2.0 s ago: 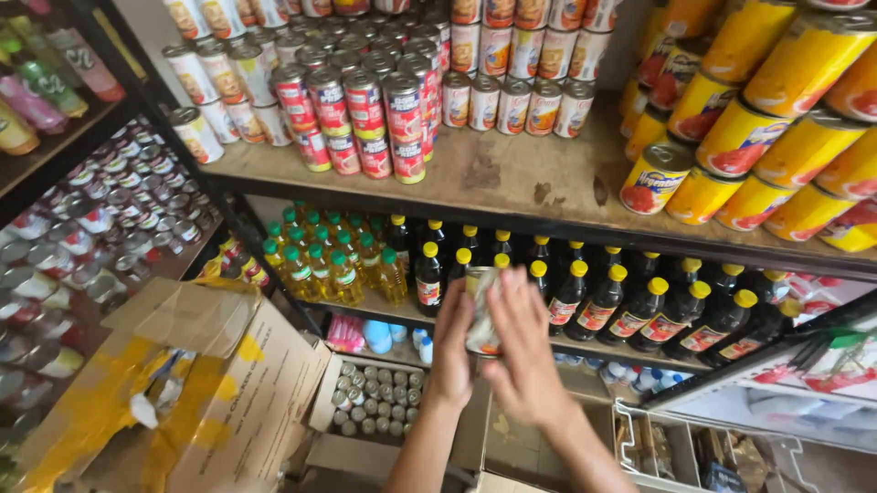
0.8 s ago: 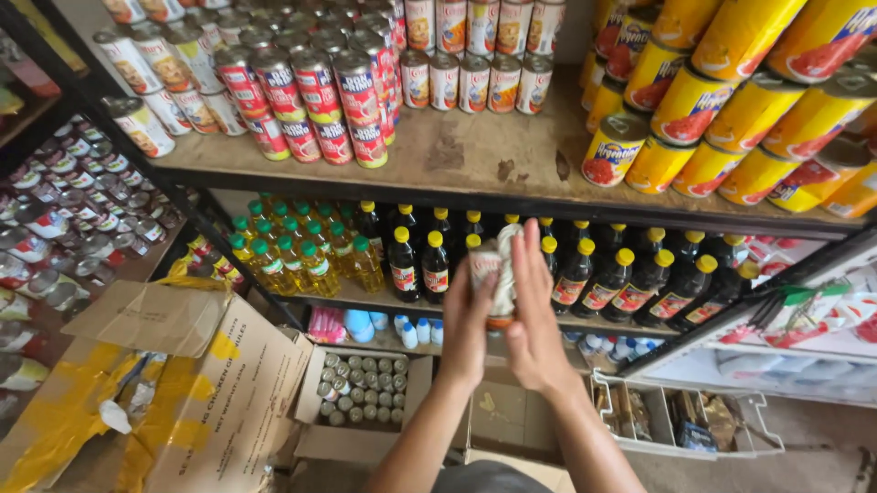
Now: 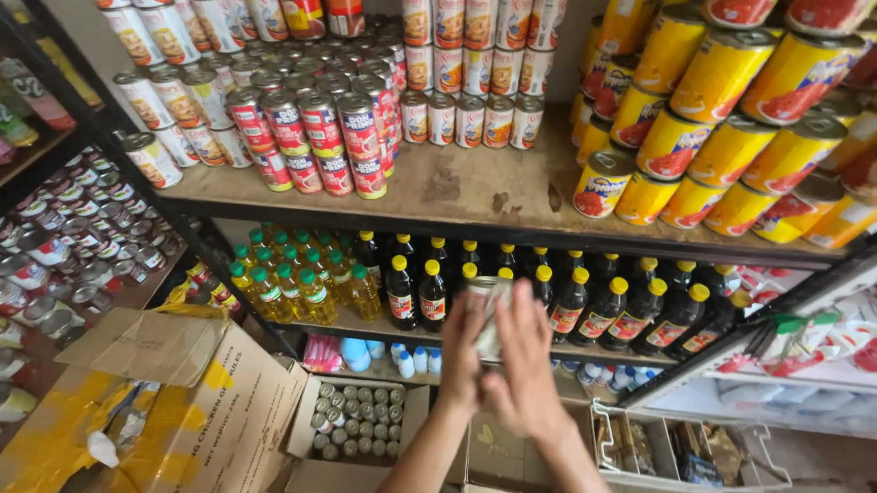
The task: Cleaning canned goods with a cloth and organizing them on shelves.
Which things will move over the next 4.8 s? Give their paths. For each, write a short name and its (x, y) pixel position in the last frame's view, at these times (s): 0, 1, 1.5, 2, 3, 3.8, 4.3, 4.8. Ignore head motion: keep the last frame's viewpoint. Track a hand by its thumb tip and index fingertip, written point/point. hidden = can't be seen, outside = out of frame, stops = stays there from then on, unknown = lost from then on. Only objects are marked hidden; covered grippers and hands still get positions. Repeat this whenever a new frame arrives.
white Century tuna can: (489, 318) (500, 329) (494, 342) (488, 334) (485, 319) (496, 331) (502, 328) (506, 324)
small white cloth: (491, 329) (509, 318) (490, 343) (489, 347) (478, 341) (498, 308) (498, 316) (504, 315)
left hand: (479, 309)/(496, 295) (493, 314)/(517, 303) (484, 331)/(510, 309) (475, 322)/(500, 310) (476, 295)/(482, 286) (500, 331)/(505, 307) (499, 323)/(514, 302) (498, 308)/(524, 298)
right hand: (493, 381)/(506, 302) (504, 381)/(525, 302) (492, 400)/(500, 324) (488, 395)/(505, 323) (469, 411)/(477, 334) (509, 357)/(516, 282) (508, 377)/(512, 302) (507, 380)/(514, 307)

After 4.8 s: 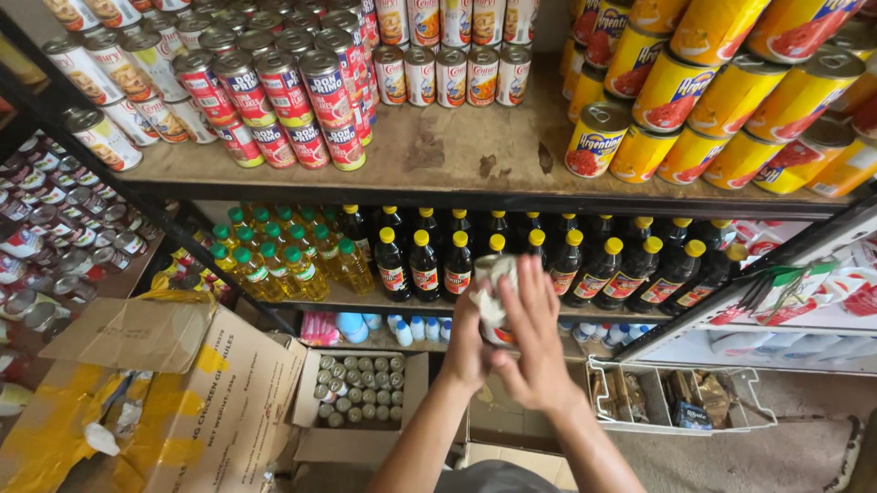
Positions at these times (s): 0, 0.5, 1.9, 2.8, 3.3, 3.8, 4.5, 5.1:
white Century tuna can: (496, 300) (517, 302) (475, 319) (516, 303) (504, 315) (510, 305) (498, 316) (489, 305)
small white cloth: (493, 292) (524, 294) (485, 298) (510, 311) (519, 303) (495, 317) (519, 302) (506, 310)
left hand: (487, 284)/(514, 271) (520, 293)/(537, 279) (489, 306)/(492, 284) (548, 321)/(525, 281) (521, 319)/(515, 284) (519, 317)/(518, 287) (516, 317)/(508, 287) (507, 310)/(500, 277)
right hand: (500, 360)/(504, 282) (520, 349)/(537, 276) (496, 335)/(493, 271) (527, 327)/(523, 317) (526, 319)/(523, 303) (509, 335)/(507, 328) (521, 318)/(528, 317) (514, 321)/(515, 318)

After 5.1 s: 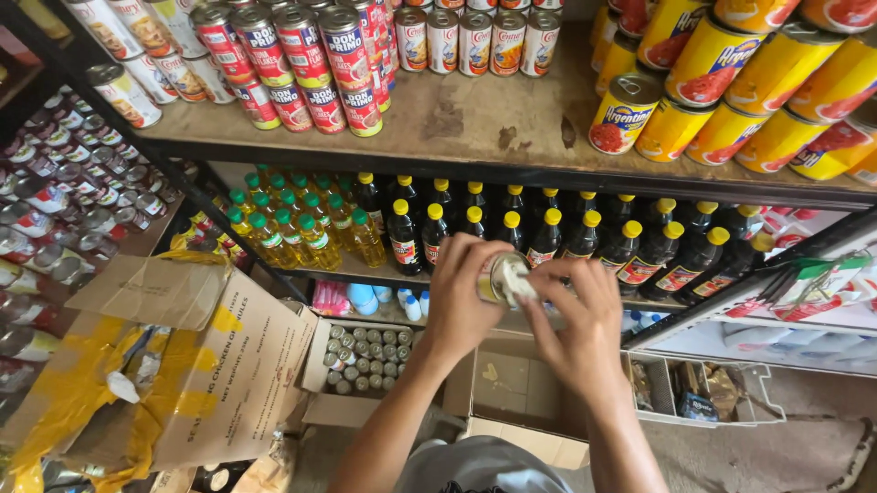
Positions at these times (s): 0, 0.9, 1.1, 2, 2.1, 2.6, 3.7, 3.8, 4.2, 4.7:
white Century tuna can: (499, 278) (487, 278) (478, 260) (474, 257) (481, 271) (467, 269) (461, 269) (450, 273) (464, 277) (458, 276)
small white cloth: (517, 282) (506, 258) (477, 286) (486, 302) (492, 303) (484, 297) (473, 281) (479, 283) (495, 287) (488, 291)
left hand: (517, 284)/(511, 250) (500, 284)/(495, 248) (488, 277)/(484, 232) (479, 265)/(482, 233) (489, 283)/(490, 245) (477, 270)/(477, 240) (439, 248)/(479, 253) (434, 253)/(467, 256) (455, 260)/(472, 258) (450, 261)/(465, 265)
right hand: (524, 294)/(525, 290) (510, 270)/(511, 266) (490, 302)/(478, 280) (498, 290)/(500, 283) (502, 286)/(505, 289) (497, 283)/(502, 282) (487, 303)/(477, 292) (501, 291)/(490, 283) (515, 281)/(502, 276) (503, 292)/(491, 289)

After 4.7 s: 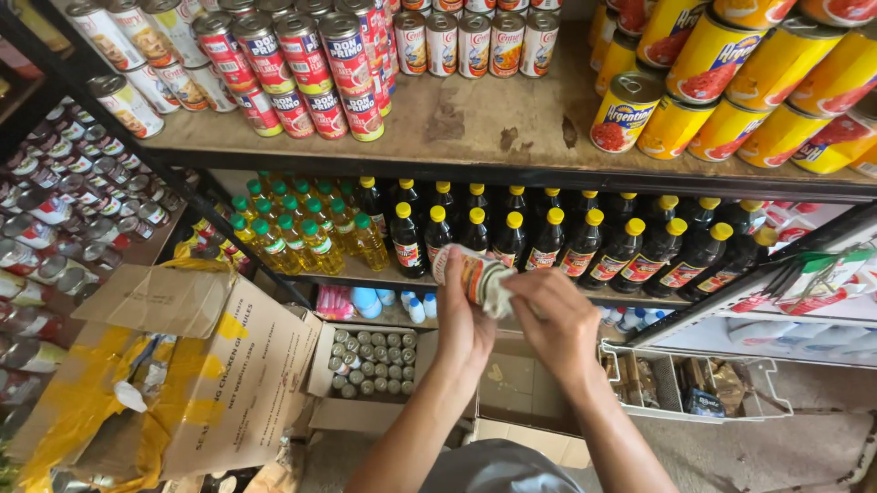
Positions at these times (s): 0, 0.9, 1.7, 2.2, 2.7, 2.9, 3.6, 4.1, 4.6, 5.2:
white Century tuna can: (465, 274) (480, 272) (522, 217) (539, 45) outside outside hidden hidden hidden hidden
small white cloth: (496, 289) (508, 287) hidden hidden hidden hidden (361, 238) (366, 317) (387, 353) (377, 331)
white Century tuna can: hidden hidden hidden hidden hidden hidden hidden hidden (351, 367) (352, 348)
left hand: (457, 259)/(472, 262) (470, 247)/(485, 252) (476, 175)/(533, 164) (450, 122)/(441, 123) (447, 117)/(442, 122) (447, 113)/(443, 118) (362, 250)/(348, 233) (330, 346)/(326, 338) (364, 368)/(353, 359) (360, 343)/(342, 343)
right hand: (511, 290)/(499, 287) (525, 280)/(516, 290) (499, 240)/(527, 218) (529, 66)/(560, 32) (540, 9)/outside (542, 14)/outside (376, 264)/(348, 228) (368, 318)/(361, 310) (388, 351)/(384, 348) (380, 331)/(376, 326)

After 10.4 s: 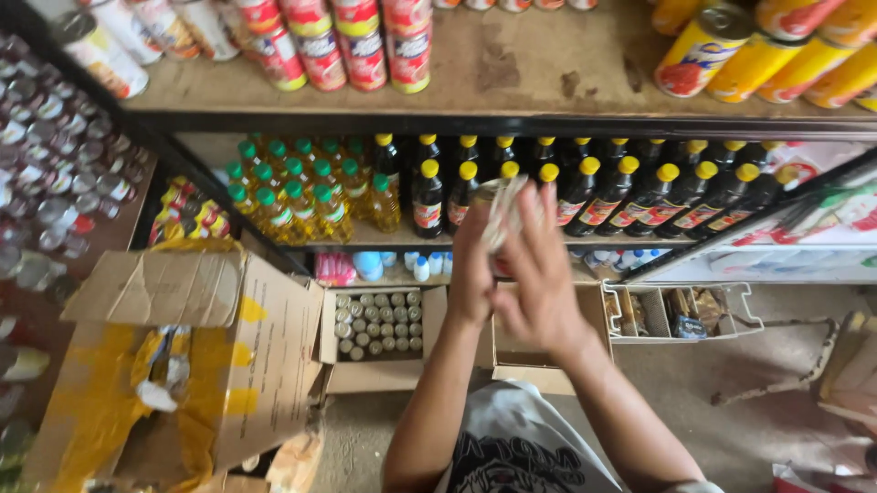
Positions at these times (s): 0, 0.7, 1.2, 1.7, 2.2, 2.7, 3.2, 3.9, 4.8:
small white cloth: (500, 216) (618, 257) (715, 273) (668, 258) (664, 262) (679, 270) (692, 278) (632, 247) (538, 202)
white Century tuna can: (500, 233) (646, 214) (687, 269) (651, 256) (638, 263) (668, 273) (674, 269) (631, 217) (542, 205)
left hand: (495, 200)/(509, 179) (638, 198)/(649, 204) (694, 249)/(711, 251) (646, 242)/(659, 237) (634, 243)/(633, 243) (663, 251)/(673, 263) (685, 271)/(688, 245) (619, 212)/(620, 210) (525, 201)/(528, 174)
right hand: (487, 305)/(492, 218) (596, 312)/(622, 245) (666, 317)/(727, 259) (627, 318)/(679, 255) (618, 317)/(669, 258) (632, 323)/(676, 263) (636, 324)/(690, 267) (599, 303)/(639, 241) (528, 273)/(542, 190)

